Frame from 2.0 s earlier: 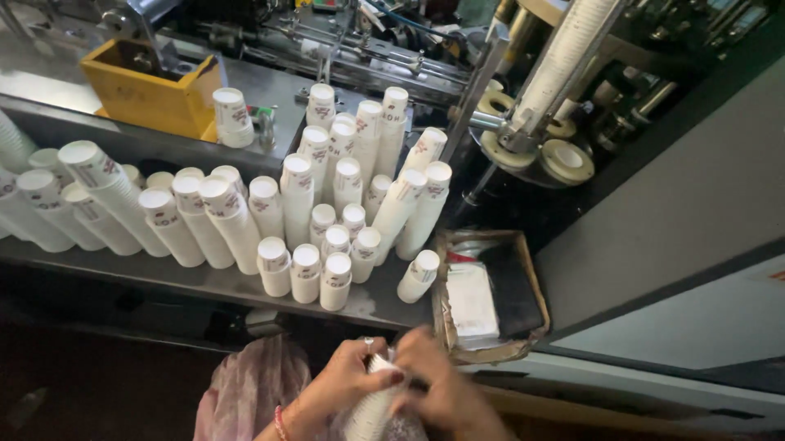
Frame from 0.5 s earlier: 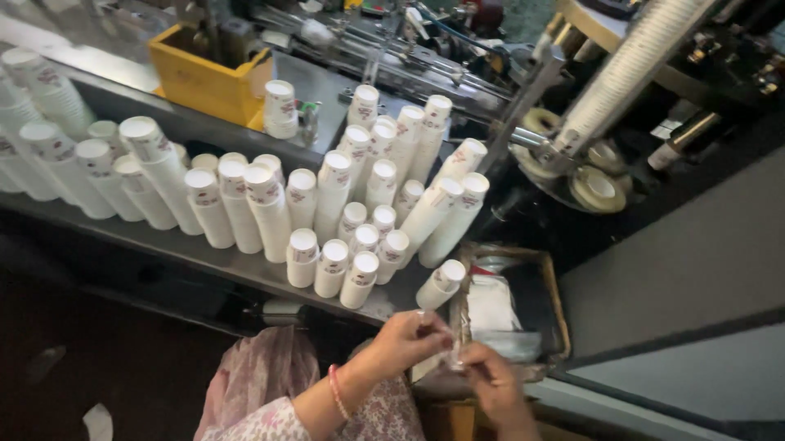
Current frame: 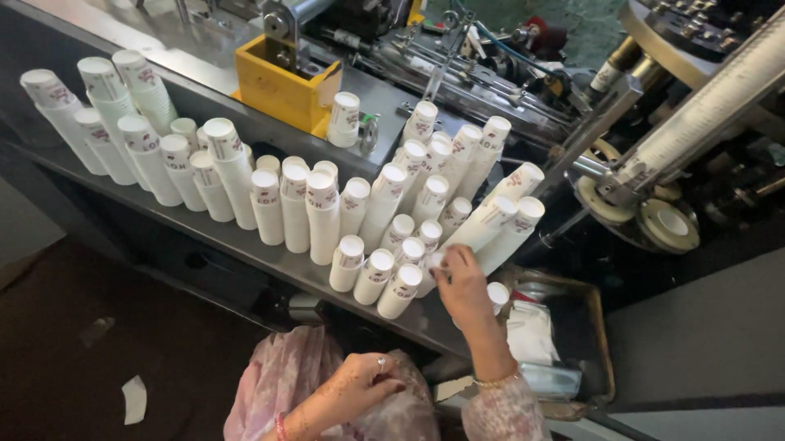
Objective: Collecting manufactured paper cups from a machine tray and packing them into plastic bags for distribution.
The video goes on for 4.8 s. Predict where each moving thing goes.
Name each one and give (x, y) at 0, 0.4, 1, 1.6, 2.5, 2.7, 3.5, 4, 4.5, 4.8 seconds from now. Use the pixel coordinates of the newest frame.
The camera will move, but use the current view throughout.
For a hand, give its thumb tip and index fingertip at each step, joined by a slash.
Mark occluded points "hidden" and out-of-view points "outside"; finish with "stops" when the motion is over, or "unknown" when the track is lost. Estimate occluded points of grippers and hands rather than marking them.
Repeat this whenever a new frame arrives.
short stack of paper cups: (430, 272) (428, 312) (428, 312) (428, 312) (421, 425) (423, 418) hidden hidden hidden hidden
clear plastic bag: (392, 410) (411, 416) (419, 403) (437, 385) (419, 398) (445, 397) hidden hidden hidden hidden
clear plastic bag: hidden hidden hidden hidden hidden hidden (521, 328) (566, 325) (445, 394) (418, 371)
left hand: (402, 388)/(396, 381) (420, 401)/(432, 396) (427, 361)/(434, 348) (431, 373)/(433, 369) (420, 343)/(424, 338) (448, 411)/(453, 384) outside outside (446, 362)/(443, 360) (384, 324)/(392, 315)
right hand: (433, 273)/(446, 262) (452, 335)/(458, 320) (447, 390)/(446, 383) (444, 336)/(445, 346) (428, 372)/(425, 365) (503, 353)/(501, 349) (507, 352)/(511, 326) (586, 325)/(587, 318) (454, 369)/(462, 371) (461, 371)/(465, 369)

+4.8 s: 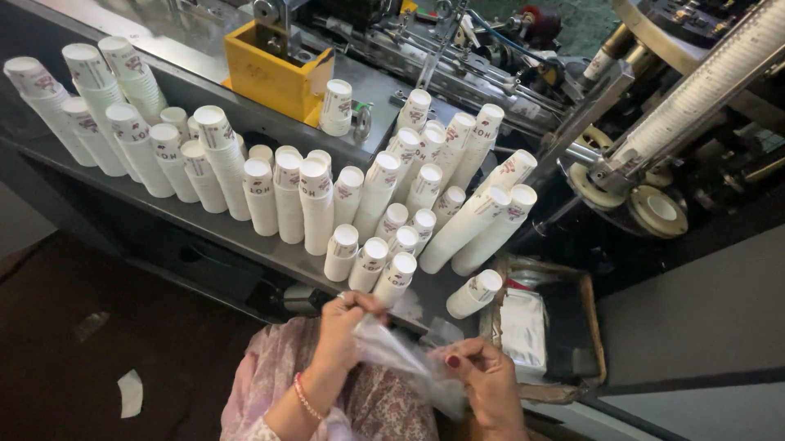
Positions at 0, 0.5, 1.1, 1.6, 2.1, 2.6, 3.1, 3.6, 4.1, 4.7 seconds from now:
short stack of paper cups: (394, 279) (394, 279) (394, 279) (403, 283) (397, 365) hidden hidden hidden hidden hidden
short stack of paper cups: (404, 244) (404, 244) (404, 244) (404, 244) (404, 244) (404, 244) (404, 244) (378, 278) (386, 282) (386, 282)
short stack of paper cups: (422, 228) (422, 228) (422, 228) (422, 228) (422, 228) (422, 228) (422, 228) (422, 228) (404, 239) (413, 298)
clear plastic bag: (407, 359) (426, 392) (414, 397) (405, 331) (394, 358) (409, 408) hidden hidden hidden hidden
clear plastic bag: hidden hidden hidden hidden hidden hidden (315, 339) (301, 330) (289, 350) (368, 377)
left hand: (374, 313)/(382, 304) (419, 353)/(419, 362) (424, 368)/(408, 374) (388, 278)/(392, 283) (392, 309)/(391, 304) (426, 387)/(421, 371) (361, 259)/(370, 249) (366, 264)/(364, 264) (366, 293)/(359, 289) (399, 324)/(387, 315)
right hand: (450, 358)/(453, 356) (464, 370)/(446, 371) (419, 358)/(427, 359) (423, 264)/(422, 261) (417, 312)/(413, 308) (459, 394)/(452, 384) (474, 339)/(476, 330) (391, 277)/(402, 267) (411, 237)/(420, 223) (411, 355)/(413, 338)

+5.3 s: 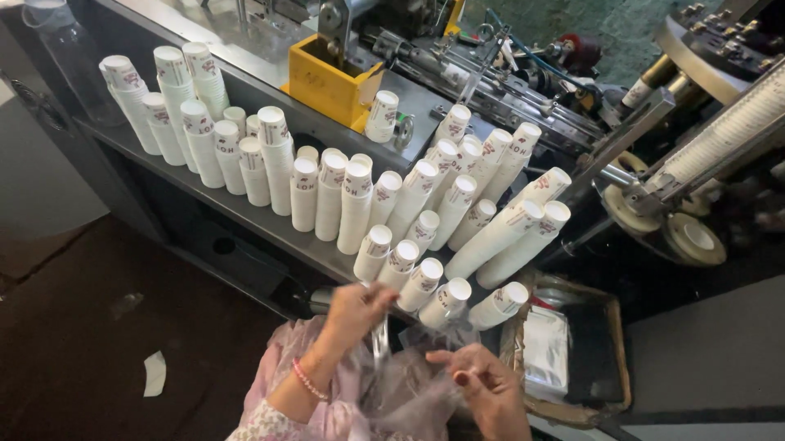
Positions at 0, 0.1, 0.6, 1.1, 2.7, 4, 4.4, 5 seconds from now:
short stack of paper cups: (444, 304) (444, 304) (444, 304) (444, 304) (421, 382) hidden hidden hidden
long stack of paper cups: hidden hidden hidden hidden hidden outside outside (436, 320)
clear plastic bag: (411, 380) (410, 385) (418, 402) (426, 397) (418, 388) hidden hidden hidden
left hand: (382, 286)/(380, 283) (401, 312)/(403, 311) (432, 358)/(442, 352) (428, 346)/(419, 358) (420, 340)/(423, 333) unknown
right hand: (460, 377)/(471, 390) (456, 382)/(465, 393) (441, 359)/(434, 352) (456, 378)/(461, 387) (449, 334)/(450, 331) outside outside (477, 370)/(490, 331)

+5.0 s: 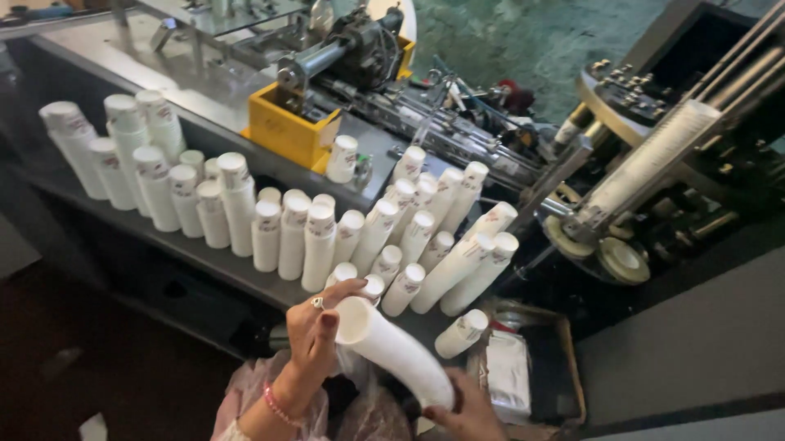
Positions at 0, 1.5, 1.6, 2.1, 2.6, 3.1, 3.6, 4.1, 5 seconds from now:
short stack of paper cups: (461, 333) (461, 333) (461, 333) (461, 333) (461, 333) (461, 333) (461, 333) (426, 344) (421, 347)
long stack of paper cups: (395, 352) (416, 305) (417, 304) (413, 303) (375, 315) stops
small stack of a few paper cups: hidden hidden hidden hidden hidden hidden (462, 310) (438, 333) (470, 316)
left hand: (339, 310)/(358, 286) (372, 338)/(371, 341) (379, 333)/(376, 343) (380, 329)/(382, 347) (367, 357)/(353, 370) (394, 349)/(386, 367) (395, 349)/(389, 364) (402, 355)/(394, 366) (416, 366)/(410, 371)
right hand: (439, 398)/(450, 357) (398, 323)/(406, 294) (398, 324)/(406, 296) (399, 318)/(402, 294) (398, 364)/(404, 344) (411, 352)/(417, 324) (448, 326)/(465, 303) (429, 352)/(444, 329) (454, 332)/(470, 309)

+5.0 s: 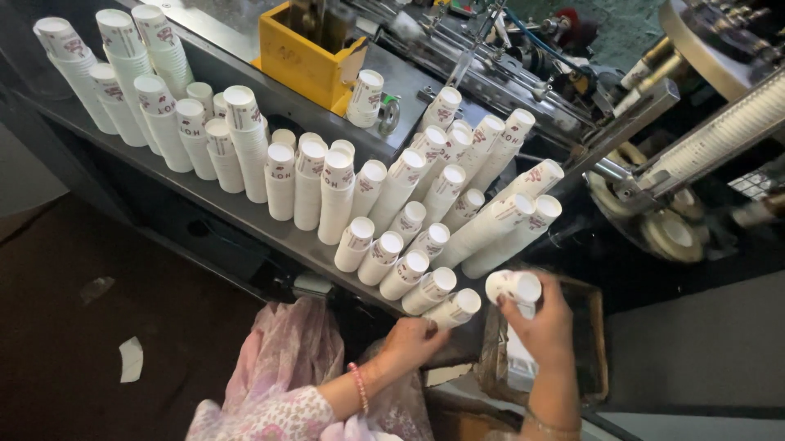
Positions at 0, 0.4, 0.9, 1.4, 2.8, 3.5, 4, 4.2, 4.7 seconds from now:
short stack of paper cups: (451, 311) (451, 311) (451, 311) (498, 295) stops
short stack of paper cups: (428, 290) (428, 290) (428, 290) (428, 290) (428, 290) (428, 290) (438, 293) (424, 307) (421, 391)
small stack of a few paper cups: (513, 288) (468, 283) stops
clear plastic bag: hidden hidden (399, 394) hidden (421, 401) (422, 400) (435, 341) (422, 331) (423, 368)
left hand: (444, 329)/(438, 332) (430, 351)/(419, 348) (418, 326)/(419, 321) (427, 343)/(418, 340) (434, 373)/(430, 371) (426, 353)/(419, 362) (427, 307)/(431, 310) (404, 309)/(407, 307) (426, 315)/(429, 312)
right hand: (490, 299)/(510, 276) (490, 302)/(500, 288) (464, 345)/(469, 324) (504, 302)/(530, 279) (448, 395)/(435, 393) (439, 359)/(439, 365) (464, 285)/(464, 287) (439, 294)/(439, 290) (437, 343)/(432, 339)

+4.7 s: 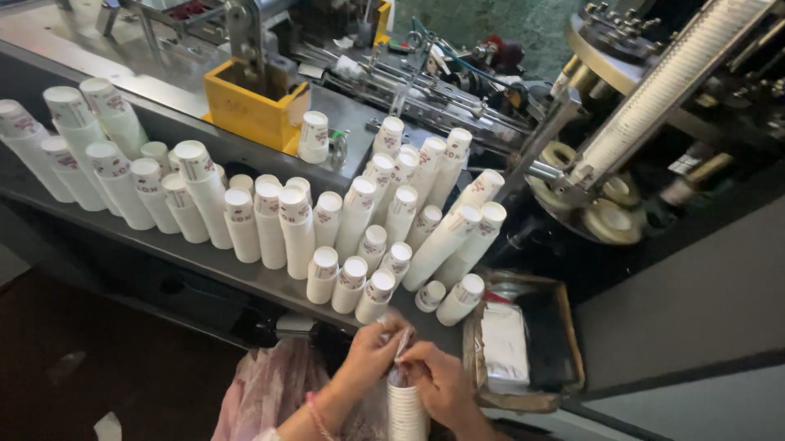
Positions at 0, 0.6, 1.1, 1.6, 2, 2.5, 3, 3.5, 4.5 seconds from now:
tall stack of paper cups: (442, 247) (442, 247) (439, 246) (441, 255) (443, 298) (438, 319) (433, 303) (439, 304) (415, 322)
left hand: (401, 334)/(404, 330) (413, 369)/(414, 372) (397, 349)/(401, 351) (404, 342)/(401, 344) (422, 340)/(403, 317) (416, 353)/(406, 325) (400, 330)/(396, 341) (412, 331)/(410, 345) (381, 346)/(376, 349)
right hand: (414, 358)/(408, 355) (508, 439)/(510, 426) (470, 231)/(456, 213) (462, 242)/(451, 222) (463, 281)/(455, 257) (428, 342)/(430, 303) (419, 322)/(430, 296) (419, 323)/(427, 305) (402, 338)/(425, 319)

